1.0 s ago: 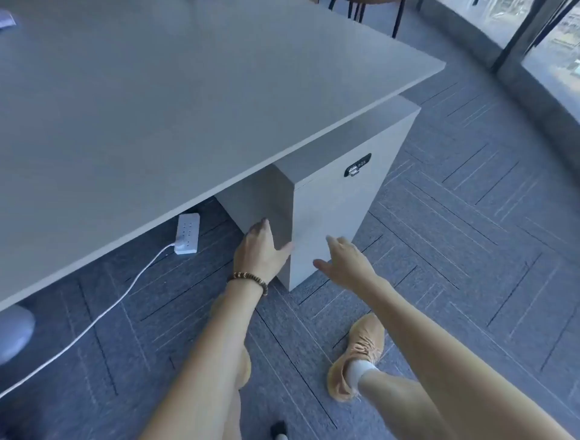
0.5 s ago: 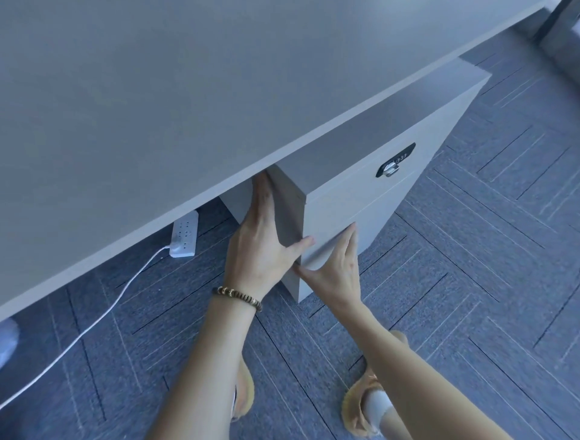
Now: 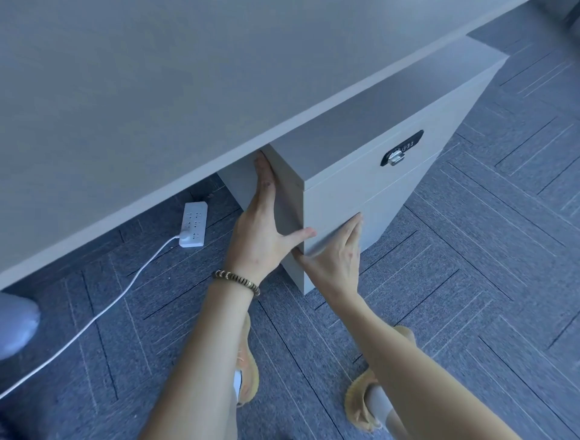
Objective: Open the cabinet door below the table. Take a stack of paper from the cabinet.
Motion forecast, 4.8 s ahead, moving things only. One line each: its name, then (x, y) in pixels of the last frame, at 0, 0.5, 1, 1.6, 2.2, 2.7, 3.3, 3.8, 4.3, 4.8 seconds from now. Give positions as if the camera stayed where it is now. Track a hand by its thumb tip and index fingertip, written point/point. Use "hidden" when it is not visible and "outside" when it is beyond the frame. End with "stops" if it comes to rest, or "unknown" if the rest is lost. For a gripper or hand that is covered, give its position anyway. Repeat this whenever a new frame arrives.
gray hinged cabinet door: (367, 222) (393, 231) (411, 250) (434, 249) (448, 230) (454, 229) stops
stack of white paper: hidden (325, 240) (325, 240) (325, 240) (325, 240) (325, 240) (325, 240) (316, 230) (318, 232) (332, 243)
left hand: (316, 231)/(259, 152) (317, 228)/(261, 156) (316, 229)/(265, 160) (318, 231)/(285, 188) (318, 230)/(294, 220) (343, 294)/(327, 283) (335, 262)/(323, 263) (315, 255)/(305, 260) (309, 257)/(304, 262) (319, 270)/(312, 276)
right hand: (290, 242)/(360, 215) (350, 297)/(397, 244) (426, 334)/(443, 269) (528, 340)/(523, 330) (564, 281)/outside (479, 307)/(497, 287) (368, 256)/(372, 250) (342, 237)/(351, 231) (350, 239)/(352, 234) (366, 246)/(365, 241)

